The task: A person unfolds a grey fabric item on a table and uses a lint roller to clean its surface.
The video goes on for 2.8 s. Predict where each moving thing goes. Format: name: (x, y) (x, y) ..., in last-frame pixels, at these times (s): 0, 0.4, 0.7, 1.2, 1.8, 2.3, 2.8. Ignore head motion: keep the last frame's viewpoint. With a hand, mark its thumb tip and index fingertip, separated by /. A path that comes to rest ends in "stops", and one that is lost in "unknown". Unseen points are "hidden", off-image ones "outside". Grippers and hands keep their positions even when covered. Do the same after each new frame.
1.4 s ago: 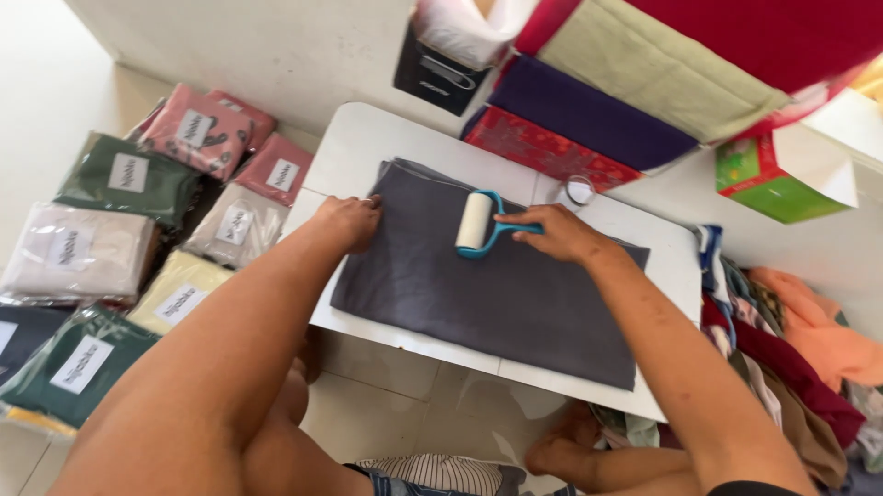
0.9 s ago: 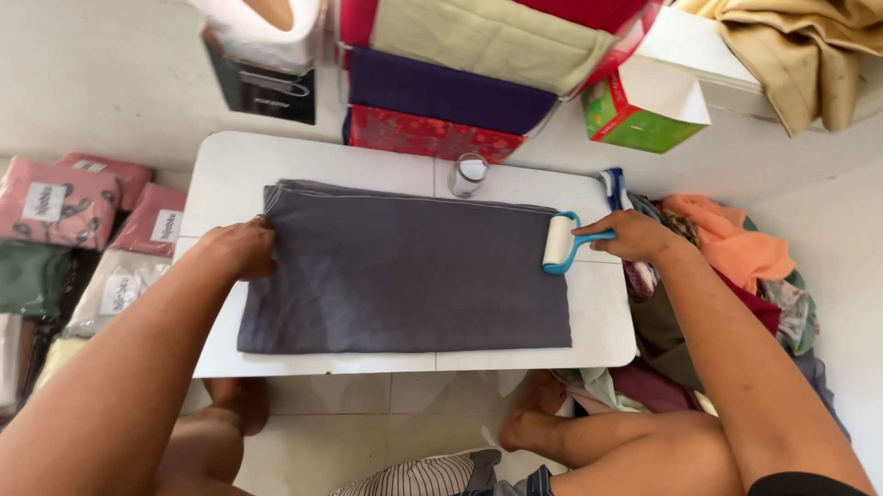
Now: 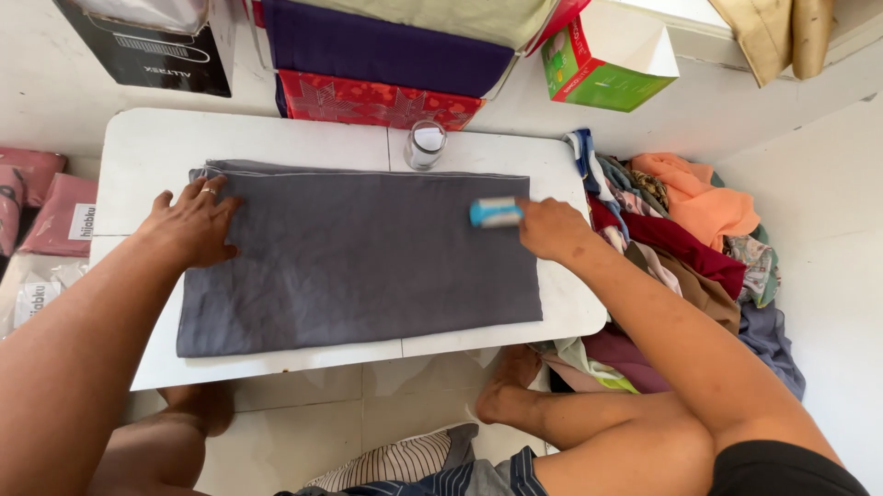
blue and white lint roller: (497, 212) (500, 248) (508, 220) (420, 266) (554, 285) (377, 298) (166, 331)
left hand: (235, 255)/(233, 198) (225, 279)/(231, 219) (217, 303)/(225, 243) (211, 316)/(234, 236) (212, 316)/(232, 239) (195, 274)/(202, 243) (177, 263)/(180, 249)
right hand: (529, 224)/(522, 210) (531, 253)/(528, 252) (527, 245)/(531, 226) (470, 288)/(443, 259) (598, 293)/(562, 277) (420, 302)/(393, 290) (227, 319)/(183, 314)

